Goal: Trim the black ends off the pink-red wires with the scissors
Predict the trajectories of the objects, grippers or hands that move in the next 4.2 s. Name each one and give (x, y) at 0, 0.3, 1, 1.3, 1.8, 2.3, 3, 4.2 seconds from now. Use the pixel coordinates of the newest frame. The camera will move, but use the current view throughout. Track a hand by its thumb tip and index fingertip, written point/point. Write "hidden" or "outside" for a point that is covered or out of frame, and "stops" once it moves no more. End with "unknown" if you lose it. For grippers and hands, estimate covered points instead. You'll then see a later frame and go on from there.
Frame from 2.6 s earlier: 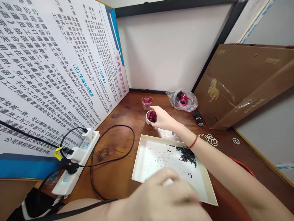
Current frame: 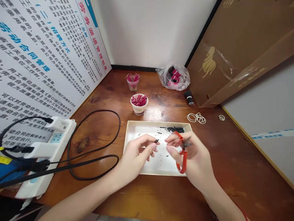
red-handled scissors: (182, 149) (181, 148) (179, 146) (178, 145) (177, 146) (169, 148) stops
pink-red wires with black ends: (154, 143) (107, 127) (152, 146) (157, 150) (153, 151) (146, 142) stops
left hand: (156, 142)/(157, 146) (123, 131)/(120, 134) (156, 145)/(158, 143) (160, 153)/(162, 158) (160, 153)/(161, 152) (151, 141)/(153, 142) (151, 141)/(157, 141) (150, 140)/(154, 140)

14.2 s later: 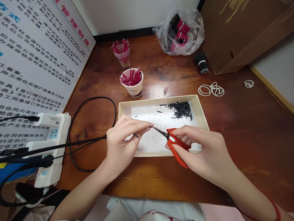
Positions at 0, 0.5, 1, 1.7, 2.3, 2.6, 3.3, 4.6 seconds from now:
left hand: (145, 126)/(156, 128) (145, 126)/(156, 128) (143, 127)/(156, 128) (141, 127)/(155, 128) (141, 126)/(155, 127) (140, 127)/(155, 127) (140, 126)/(156, 127) (137, 127)/(155, 129)

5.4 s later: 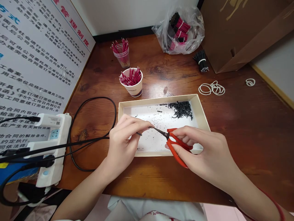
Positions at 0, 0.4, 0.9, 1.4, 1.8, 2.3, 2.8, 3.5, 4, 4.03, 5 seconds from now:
red-handled scissors: (173, 141) (173, 141) (173, 141) (175, 138) (186, 119) (177, 129) (176, 128) (165, 130) (177, 126) (177, 126) (168, 138)
pink-red wires with black ends: (144, 130) (144, 130) (144, 130) (144, 130) (138, 121) (138, 122) (142, 125) (142, 131) (142, 130) (141, 130) (138, 126)
left hand: (137, 127)/(155, 129) (136, 128)/(153, 129) (137, 127)/(154, 129) (139, 126)/(153, 129) (145, 123)/(143, 124) (145, 124)/(145, 123) (145, 125)/(146, 125) (150, 129)/(150, 133) (148, 128)/(149, 132) (147, 128)/(149, 131) (145, 125)/(147, 126)
right hand: (173, 139)/(175, 144) (170, 140)/(174, 144) (170, 140)/(174, 143) (172, 138)/(176, 141) (182, 126)/(182, 124) (175, 130)/(174, 126) (168, 130)/(180, 126) (149, 136)/(171, 126) (159, 128)/(181, 122) (160, 129)/(182, 122) (164, 136)/(170, 141)

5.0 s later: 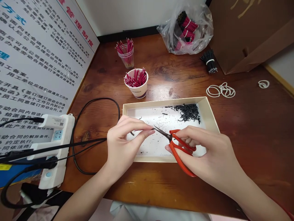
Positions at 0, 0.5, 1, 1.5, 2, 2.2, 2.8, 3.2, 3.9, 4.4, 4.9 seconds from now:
right hand: (171, 141)/(177, 147) (170, 142)/(179, 151) (170, 142)/(185, 151) (170, 144)/(184, 153) (170, 144)/(182, 154) (171, 144)/(182, 155) (172, 144)/(182, 153) stops

